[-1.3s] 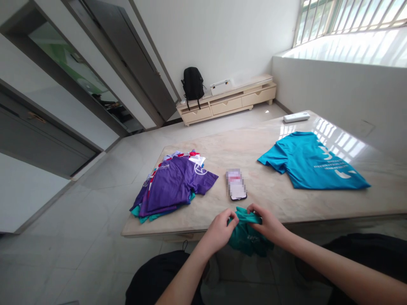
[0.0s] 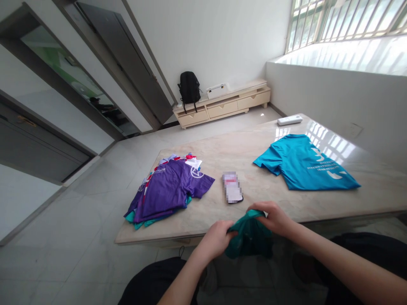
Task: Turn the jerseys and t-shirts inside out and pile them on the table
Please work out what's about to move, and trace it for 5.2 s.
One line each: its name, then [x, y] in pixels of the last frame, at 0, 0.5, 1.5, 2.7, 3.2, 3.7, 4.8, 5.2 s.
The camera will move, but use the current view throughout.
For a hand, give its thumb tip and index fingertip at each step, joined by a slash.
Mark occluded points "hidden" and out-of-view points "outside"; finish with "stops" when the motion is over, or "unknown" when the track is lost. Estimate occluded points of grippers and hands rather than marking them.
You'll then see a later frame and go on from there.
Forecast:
teal green jersey: [250, 236] [251, 230] [266, 225] [256, 231] [256, 230] [255, 231] hidden outside
left hand: [237, 234]/[238, 237] [235, 216]/[234, 219] [244, 248]/[243, 248] [229, 237]/[225, 238] [214, 230]/[222, 230] [208, 227]/[210, 227] unknown
right hand: [254, 216]/[248, 216] [259, 208]/[260, 208] [278, 186]/[276, 186] [263, 194]/[261, 197] [262, 201]/[263, 202] [266, 207]/[266, 207] unknown

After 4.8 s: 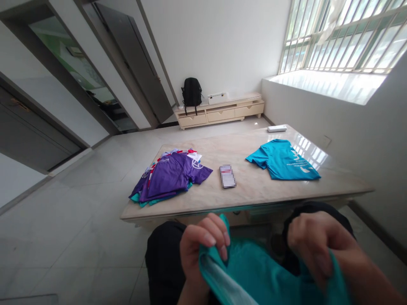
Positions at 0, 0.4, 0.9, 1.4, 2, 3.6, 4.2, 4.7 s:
teal green jersey: [261, 275] [252, 256] [252, 235] [252, 238] [251, 237] [282, 93] [278, 188] [270, 178]
left hand: [215, 256]/[218, 252] [245, 221]/[238, 218] [251, 236]/[237, 212] [235, 229]/[241, 226] [220, 235]/[225, 232] [264, 85]/[248, 93] [256, 167]/[249, 165] [262, 189]/[260, 182]
right hand: [304, 251]/[290, 255] [249, 228]/[244, 224] [255, 224]/[251, 222] [254, 232]/[253, 231] [277, 227]/[269, 219] [324, 105]/[321, 113] [313, 194]/[306, 194] [298, 178]/[298, 176]

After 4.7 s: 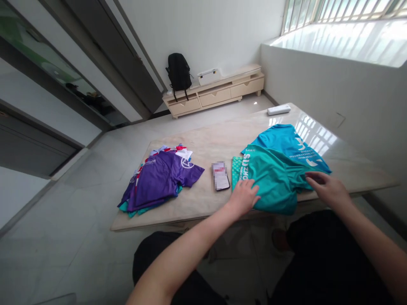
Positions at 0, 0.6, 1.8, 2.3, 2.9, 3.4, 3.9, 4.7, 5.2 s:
teal green jersey: [268, 179] [267, 184] [349, 203] [382, 110] [278, 144] [281, 149] [282, 154] stops
left hand: [259, 195]/[257, 185] [245, 215]/[250, 210] [313, 192]/[319, 184] [364, 126]/[363, 125] [311, 211]/[318, 211] [182, 200]/[186, 199] [164, 191]/[163, 188] [167, 193]/[167, 193] [160, 191]/[159, 195]
right hand: [303, 178]/[303, 174] [278, 209]/[278, 205] unknown

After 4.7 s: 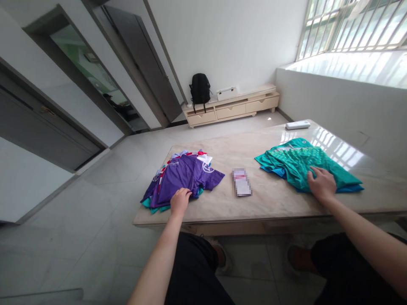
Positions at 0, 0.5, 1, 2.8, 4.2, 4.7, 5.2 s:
purple jersey with pink pattern: [183, 177] [186, 177] [188, 177] [276, 260] [256, 249] [259, 240] [255, 243]
left hand: [191, 192]/[191, 192] [187, 188]/[185, 193] [191, 189]/[191, 192] [272, 262]/[277, 257] [239, 224]/[240, 225] [242, 227]/[243, 230] [225, 218]/[226, 221]
right hand: [311, 171]/[311, 167] [267, 187]/[259, 189] [247, 218]/[243, 220] unknown

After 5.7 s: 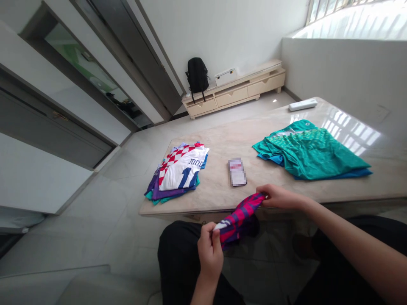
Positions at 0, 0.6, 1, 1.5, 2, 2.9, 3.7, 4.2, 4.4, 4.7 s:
purple jersey with pink pattern: [240, 219] [264, 227] [262, 228] [247, 230] [242, 224] [249, 215] [249, 230] [246, 219] stops
left hand: [215, 229]/[216, 228] [259, 235]/[246, 213] [260, 229]/[256, 219] [226, 214]/[228, 212] [221, 217]/[224, 214] [208, 217]/[213, 211] [234, 232]/[239, 221] [212, 226]/[219, 219] [210, 222]/[215, 218] [216, 226]/[217, 219]
right hand: [260, 204]/[260, 202] [264, 220]/[260, 210] [262, 216]/[256, 212] [244, 220]/[240, 221] [249, 219]/[244, 219] [254, 205]/[257, 209] [254, 223]/[241, 218] [260, 187]/[259, 188] stops

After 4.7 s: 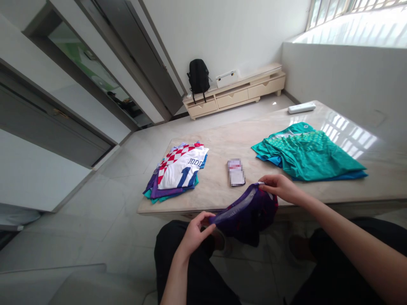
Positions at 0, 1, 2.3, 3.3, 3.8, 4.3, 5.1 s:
purple jersey with pink pattern: [246, 215] [233, 222] [247, 231] [243, 224] [245, 241] [246, 264] outside
left hand: [214, 225]/[216, 217] [209, 211]/[210, 211] [241, 228]/[245, 229] [232, 221]/[230, 220] [224, 241]/[226, 235] [229, 254]/[234, 251] [225, 230]/[236, 225]
right hand: [258, 187]/[258, 189] [249, 204]/[259, 213] [241, 227]/[251, 233] [250, 207]/[245, 206] [260, 216]/[248, 214] [257, 222]/[250, 221] [302, 231]/[281, 221]

